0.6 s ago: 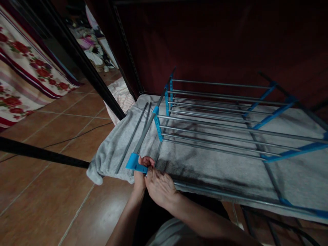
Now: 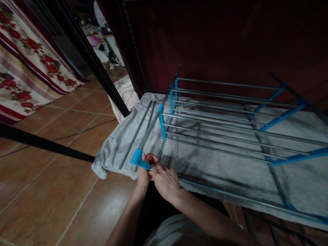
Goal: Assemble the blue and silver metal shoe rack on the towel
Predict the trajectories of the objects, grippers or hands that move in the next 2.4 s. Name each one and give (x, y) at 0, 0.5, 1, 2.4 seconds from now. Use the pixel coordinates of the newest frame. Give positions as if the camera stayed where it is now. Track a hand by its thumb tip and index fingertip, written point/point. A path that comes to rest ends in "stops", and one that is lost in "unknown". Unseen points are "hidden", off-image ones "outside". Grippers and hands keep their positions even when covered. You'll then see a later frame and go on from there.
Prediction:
right hand: (153, 171)/(152, 168) (155, 172)/(152, 165) (158, 174)/(153, 168) (169, 178)/(170, 178)

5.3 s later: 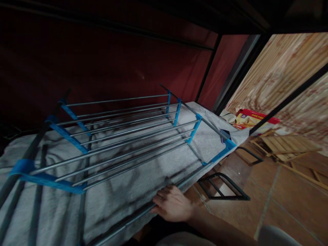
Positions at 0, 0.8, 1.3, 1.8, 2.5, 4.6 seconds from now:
blue and silver shoe rack: hidden hidden (141, 151) (141, 149) (143, 149) (147, 146)
silver metal rod: (156, 204) (158, 203) (155, 205) (158, 203) (160, 203) (164, 199)
silver metal rod: (13, 205) (13, 205) (13, 205) (13, 205) (13, 205) outside
right hand: (151, 213)/(158, 205) (152, 211)/(157, 207) (153, 211)/(156, 207) (153, 211)/(157, 208) (156, 210)/(154, 206) (174, 196)/(164, 193)

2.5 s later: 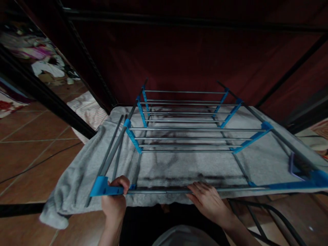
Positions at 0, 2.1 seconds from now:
left hand: (111, 180)/(124, 193) (113, 180)/(110, 183)
right hand: (189, 195)/(187, 190) (206, 193)/(196, 186)

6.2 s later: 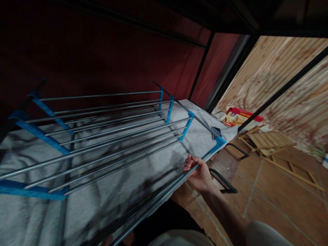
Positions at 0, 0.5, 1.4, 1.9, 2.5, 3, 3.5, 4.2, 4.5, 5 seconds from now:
blue and silver shoe rack: (134, 143) (134, 143) (134, 143) (135, 151) stops
silver metal rod: (172, 189) (155, 206) (147, 212) (152, 206) (151, 209) (143, 215) (149, 208) stops
right hand: (192, 159)/(191, 157) (174, 178)/(170, 177) (164, 194)/(158, 197) (164, 195)/(158, 198) (161, 210)/(152, 213) outside (131, 231)/(109, 234) (134, 222)/(112, 225) (130, 224)/(113, 224) (129, 224)/(113, 223)

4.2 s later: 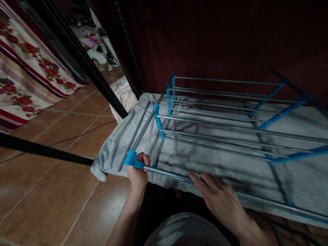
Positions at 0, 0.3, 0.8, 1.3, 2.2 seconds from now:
right hand: (201, 187)/(190, 175) (200, 186)/(190, 175) (200, 186)/(191, 174) (199, 187)/(190, 175) (205, 189)/(200, 177)

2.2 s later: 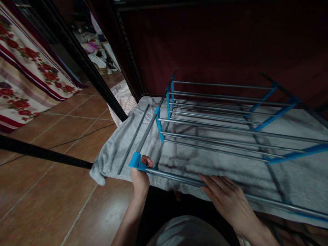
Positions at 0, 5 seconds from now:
silver metal rod: (219, 190) (211, 184)
left hand: (140, 159)/(150, 166) (146, 135)/(144, 131)
right hand: (205, 190)/(199, 178) (213, 129)/(212, 127)

